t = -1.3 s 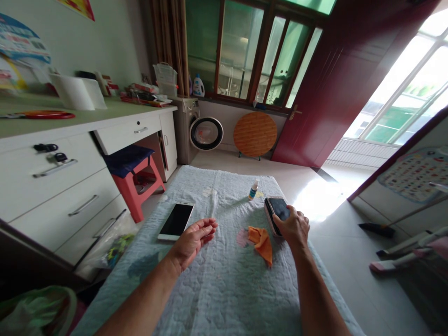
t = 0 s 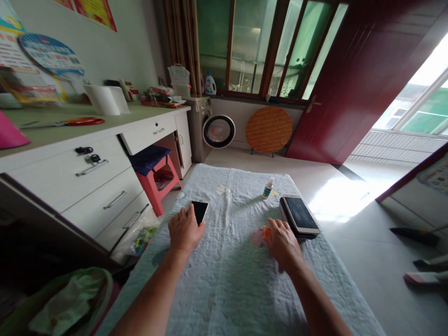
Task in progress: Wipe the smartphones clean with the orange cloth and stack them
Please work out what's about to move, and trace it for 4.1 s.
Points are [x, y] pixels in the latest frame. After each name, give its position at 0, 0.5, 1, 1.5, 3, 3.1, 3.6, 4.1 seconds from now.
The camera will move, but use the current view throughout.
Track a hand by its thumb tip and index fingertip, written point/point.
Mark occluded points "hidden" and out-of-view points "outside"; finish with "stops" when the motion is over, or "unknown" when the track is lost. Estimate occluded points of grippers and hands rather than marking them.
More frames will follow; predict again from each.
white smartphone: [197, 215] [197, 215] [210, 217] [233, 230] [237, 239] stops
orange cloth: [269, 235] [261, 230] [253, 228] [254, 223] [246, 221] [246, 220] [240, 256] [247, 219]
left hand: [201, 221]/[192, 205] [202, 221]/[191, 205] [216, 225]/[206, 204] [238, 244]/[230, 217] [236, 265]/[233, 226] [236, 265]/[234, 227] [240, 262]/[234, 226] [238, 265]/[235, 227]
right hand: [270, 231]/[267, 227] [261, 228]/[260, 234] [254, 228]/[255, 230] [255, 226]/[255, 223] [249, 227]/[239, 220] [251, 225]/[240, 218] [243, 260]/[236, 268] [250, 224]/[242, 220]

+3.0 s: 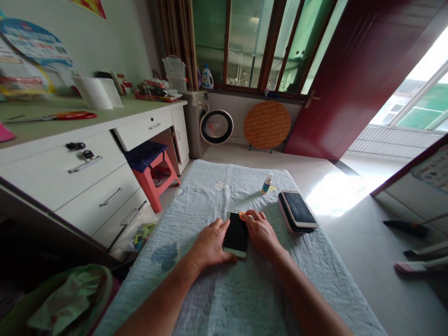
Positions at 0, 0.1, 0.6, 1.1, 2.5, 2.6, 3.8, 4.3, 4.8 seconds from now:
orange cloth: [244, 217] [245, 215] [239, 251] [246, 214] [234, 210] [233, 211] [232, 231] [243, 217] [236, 223]
right hand: [248, 222]/[237, 215] [249, 220]/[239, 213] [241, 255]/[235, 262] [248, 220]/[241, 216] [236, 215]/[228, 214] [236, 215]/[229, 216] [234, 236]/[227, 239] [248, 223]/[238, 218] [239, 229]/[230, 225]

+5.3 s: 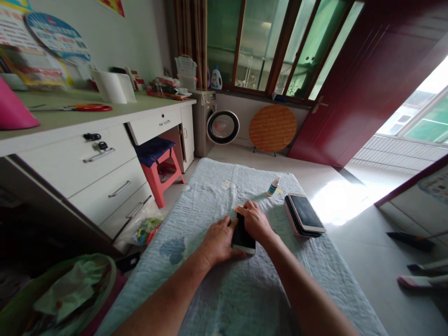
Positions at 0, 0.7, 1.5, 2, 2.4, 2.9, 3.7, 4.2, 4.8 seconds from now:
orange cloth: [240, 210] [253, 220] [252, 219] [250, 210] [243, 207] [251, 210] [255, 211] [258, 229] [257, 229]
right hand: [242, 216]/[237, 216] [257, 228]/[249, 223] [256, 226]/[249, 226] [253, 211]/[249, 211] [247, 209]/[243, 209] [255, 210]/[251, 211] [259, 212]/[254, 212] [263, 233]/[257, 233] [261, 233]/[257, 237]

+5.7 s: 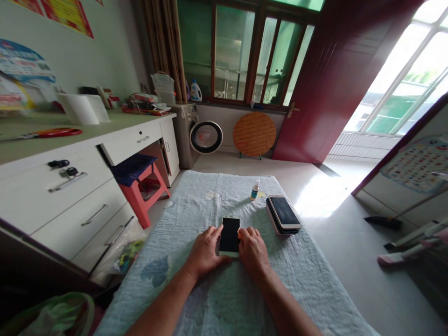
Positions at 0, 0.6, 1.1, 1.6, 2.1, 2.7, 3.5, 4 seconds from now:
orange cloth: [240, 234] [231, 243] [235, 229] [235, 231] [235, 233] [230, 240] [228, 240] [234, 212]
left hand: [233, 260]/[225, 226] [232, 255]/[225, 230] [232, 260]/[227, 231] [231, 259]/[228, 231] [229, 258]/[228, 232] [229, 252]/[228, 233] stops
right hand: [244, 240]/[237, 238] [237, 251]/[229, 250] [240, 238]/[231, 232] [235, 238]/[231, 235] [239, 238]/[231, 239] [234, 246]/[228, 250] [234, 246]/[227, 247] [235, 212]/[233, 217]

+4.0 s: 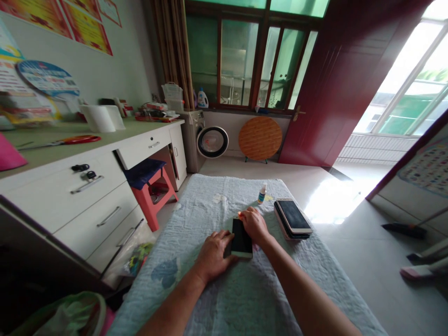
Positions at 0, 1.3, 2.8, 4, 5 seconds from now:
orange cloth: [242, 216] [232, 221] [251, 239] hidden hidden
left hand: [240, 258]/[238, 238] [241, 259]/[230, 221] [239, 261]/[236, 232] [229, 248]/[236, 235] [228, 248]/[234, 235]
right hand: [242, 215]/[241, 220] [233, 220]/[230, 225] [256, 242]/[250, 242] [248, 256]/[245, 261] [245, 252]/[244, 258]

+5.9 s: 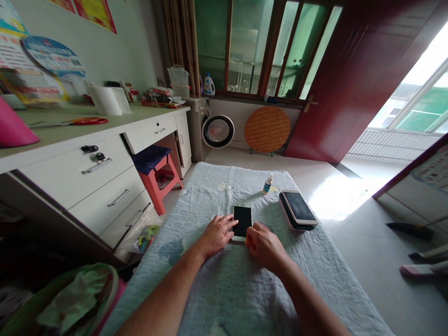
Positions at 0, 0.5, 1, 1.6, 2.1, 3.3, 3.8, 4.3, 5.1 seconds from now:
orange cloth: [256, 235] [248, 227] [249, 224] [252, 230] [253, 240] [238, 207] [247, 211] [243, 210] [253, 231]
left hand: [232, 233]/[239, 222] [237, 243]/[239, 222] stops
right hand: [251, 240]/[250, 244] [250, 230]/[246, 233] [252, 225]/[246, 226] [254, 223]/[246, 224] [253, 231]/[248, 236] [236, 215]/[234, 216] [249, 208]/[246, 209] [241, 205]/[240, 207] [257, 231]/[254, 235]

